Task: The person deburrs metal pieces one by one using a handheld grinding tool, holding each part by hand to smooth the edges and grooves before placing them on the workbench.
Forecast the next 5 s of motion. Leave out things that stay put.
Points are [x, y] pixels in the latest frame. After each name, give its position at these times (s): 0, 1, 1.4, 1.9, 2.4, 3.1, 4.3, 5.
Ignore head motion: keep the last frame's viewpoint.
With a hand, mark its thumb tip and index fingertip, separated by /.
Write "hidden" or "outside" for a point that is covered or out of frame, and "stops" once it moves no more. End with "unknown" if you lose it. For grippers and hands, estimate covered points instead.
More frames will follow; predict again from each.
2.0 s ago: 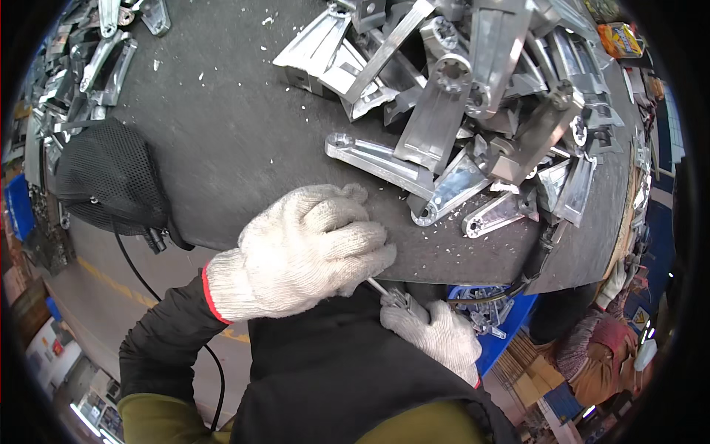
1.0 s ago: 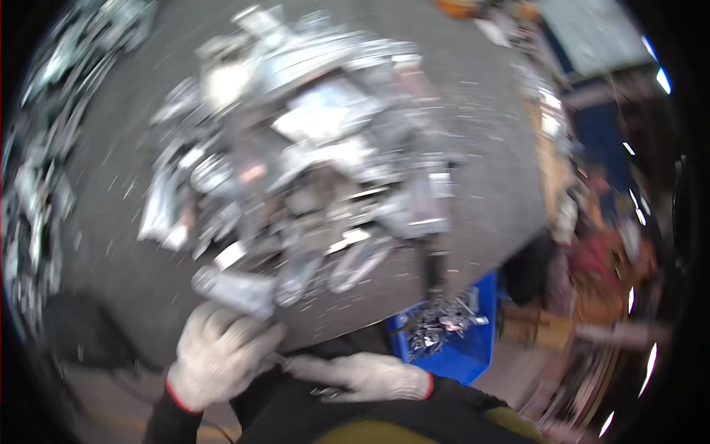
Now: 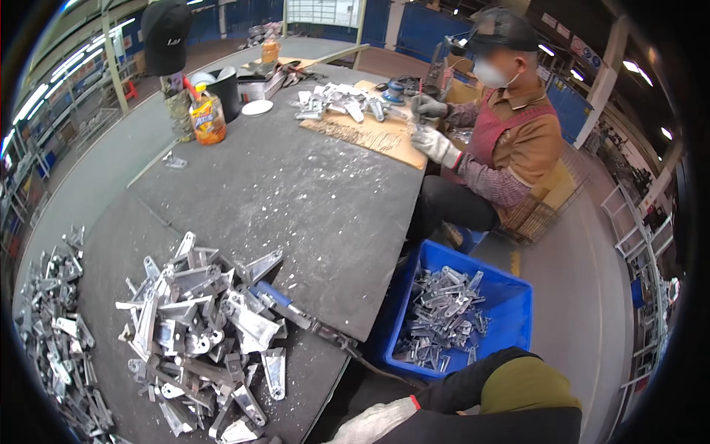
handheld deburring tool: hidden hidden hidden hidden outside [335, 423] [308, 430] [300, 438]
tapered aluminum bracket: hidden hidden hidden hidden outside outside hidden [201, 407]
left hand: outside/[274, 437] outside/[275, 438] outside/[274, 437] outside/[275, 435] outside/[274, 440] outside [228, 392]/[193, 377] [126, 441]/[120, 438]
right hand: outside outside outside outside outside [380, 439]/[340, 424] [356, 443]/[312, 434] outside/[299, 438]

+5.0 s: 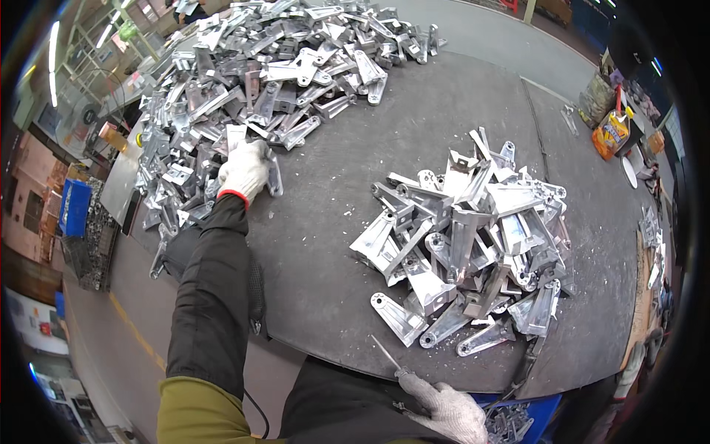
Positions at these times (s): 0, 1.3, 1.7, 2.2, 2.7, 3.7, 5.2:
handheld deburring tool: [404, 376] [405, 397] [391, 399] [392, 404] [400, 405] [395, 417] [393, 399]
tapered aluminum bracket: hidden [337, 340] [351, 366] [358, 370] [363, 381] hidden [351, 354]
left hand: [269, 163]/[267, 155] [333, 355]/[365, 315] [344, 384]/[381, 349] [342, 389]/[382, 353] [354, 385]/[388, 358] [362, 376]/[387, 357] [338, 372]/[376, 342]
right hand: [406, 415]/[403, 375] [394, 434]/[407, 396] [388, 436]/[393, 401] [390, 438]/[389, 407] [400, 426]/[400, 401] outside/[397, 397] [407, 435]/[389, 405]

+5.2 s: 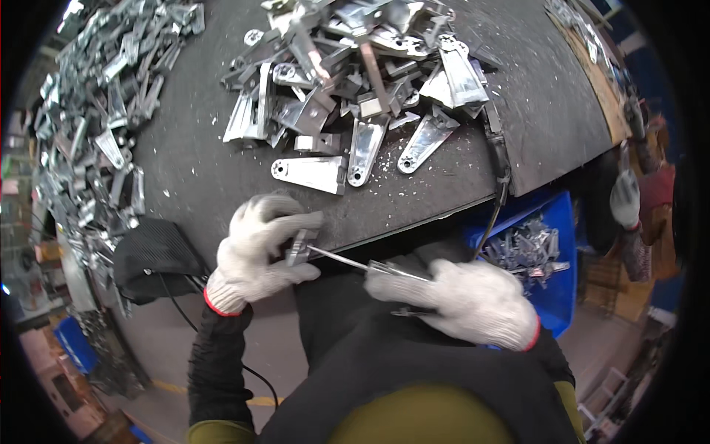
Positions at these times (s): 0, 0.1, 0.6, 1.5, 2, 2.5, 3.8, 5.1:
handheld deburring tool: [379, 271] [414, 271] [376, 262] [344, 261] [372, 268] [379, 215] [360, 219] [380, 220]
tapered aluminum bracket: [298, 246] [267, 241] [251, 229] [297, 245] [279, 233] [233, 120] stops
tapered aluminum bracket: [138, 190] [138, 190] [138, 190] [138, 190] [138, 190] [141, 187] [239, 227] [290, 23]
left hand: [306, 277]/[314, 217] [286, 277]/[281, 206] [278, 264]/[255, 185] [307, 274]/[312, 217] [295, 250]/[297, 197] [142, 205]/[144, 195] [208, 235]/[214, 222] [140, 164]/[128, 152]
right hand: [426, 304]/[378, 280] [436, 329]/[411, 291] [408, 308]/[383, 271] [388, 301]/[347, 268] [403, 318]/[376, 263] [402, 272]/[382, 215] [388, 269]/[364, 219] [402, 277]/[386, 216]

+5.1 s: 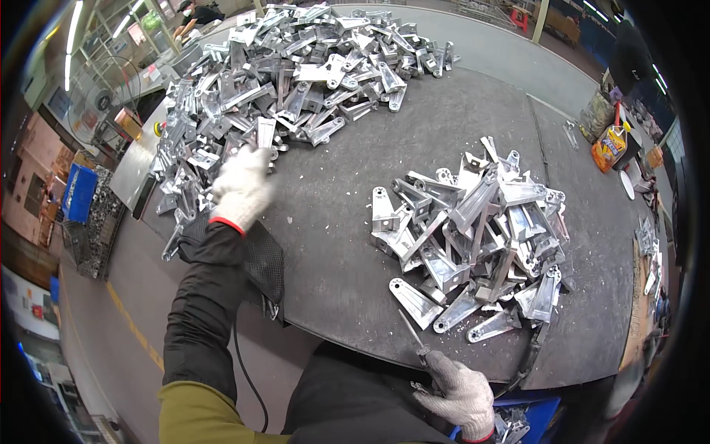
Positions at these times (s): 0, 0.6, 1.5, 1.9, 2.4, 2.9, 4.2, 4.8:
handheld deburring tool: [425, 354] [418, 353] [419, 350] [420, 353] [428, 372] [399, 372] [416, 376] [404, 393]
tapered aluminum bracket: hidden [282, 186] [359, 321] [355, 318] [392, 326] [377, 327] [367, 310] [392, 344]
left hand: [275, 177]/[271, 156] [249, 182]/[259, 179] [330, 324]/[346, 294] [323, 324]/[344, 291] [358, 325]/[393, 305] [355, 333]/[357, 321] [335, 321]/[342, 284] [364, 369]/[399, 318]
right hand: [414, 399]/[430, 354] [412, 399]/[421, 356] [413, 391]/[422, 350] [414, 397]/[427, 358] [417, 414]/[430, 376] [391, 421]/[403, 370] [408, 418]/[417, 381] [400, 430]/[409, 396]

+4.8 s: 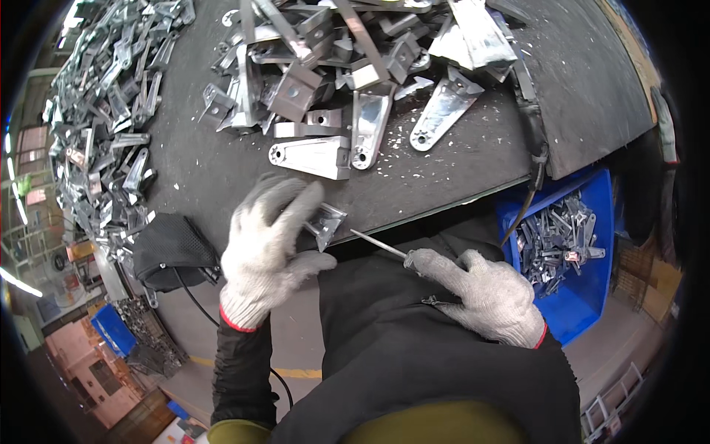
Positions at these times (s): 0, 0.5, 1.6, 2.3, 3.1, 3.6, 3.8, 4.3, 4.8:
handheld deburring tool: [412, 261] [412, 262] [432, 268] [431, 271] [432, 274] [403, 263] [454, 251] [455, 219] [403, 230]
tapered aluminum bracket: [322, 223] [340, 235] [369, 249] hidden hidden [343, 238] [289, 227] [256, 233] [229, 184]
left hand: [334, 267]/[313, 187] [344, 262]/[349, 197] [349, 245]/[361, 200] [357, 244]/[366, 208] [358, 244]/[367, 212] [335, 256]/[348, 198] [313, 263]/[308, 187] [207, 233]/[237, 183] [153, 207]/[200, 134]
right hand: [438, 308]/[419, 261] [440, 308]/[413, 259] [447, 317]/[419, 238] [420, 312]/[418, 254] [429, 310]/[425, 260] [431, 315]/[406, 271] [456, 313]/[457, 251] [457, 279]/[461, 215] [431, 286]/[416, 234]

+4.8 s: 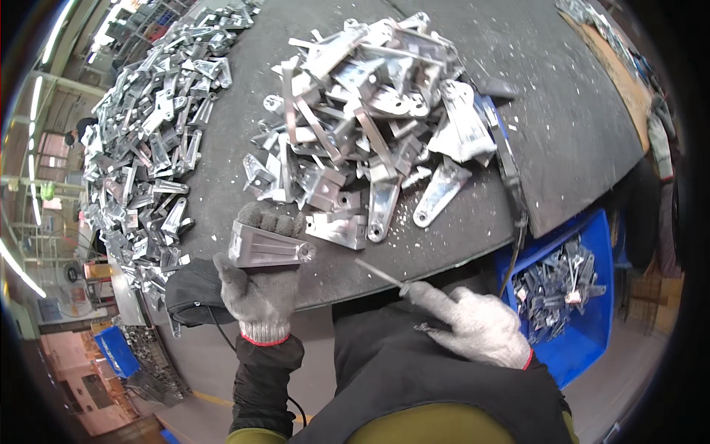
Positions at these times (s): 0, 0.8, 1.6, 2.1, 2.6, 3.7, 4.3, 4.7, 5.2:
handheld deburring tool: [407, 290] [405, 258] [406, 255] [416, 296] [414, 309] [426, 321] [426, 316] [423, 322] [417, 322]
tapered aluminum bracket: [270, 248] [363, 40] [363, 40] [363, 40] hidden hidden hidden hidden hidden
tapered aluminum bracket: [174, 216] [183, 220] [184, 259] [341, 285] [354, 296] [361, 302] [357, 297] [364, 301] [327, 288]
left hand: [211, 260]/[249, 206] [192, 226]/[172, 207] [237, 266]/[153, 210] [357, 314]/[341, 257] [355, 314]/[357, 267] [355, 305]/[362, 268] [353, 299]/[356, 273] [357, 313]/[368, 274] [331, 313]/[337, 263]
right hand: [429, 334]/[418, 293] [420, 299]/[400, 243] [419, 310]/[410, 243] [432, 339]/[415, 294] [432, 343]/[412, 308] [433, 365]/[411, 303] [422, 356]/[421, 310] [421, 352]/[418, 300] [435, 361]/[420, 323]

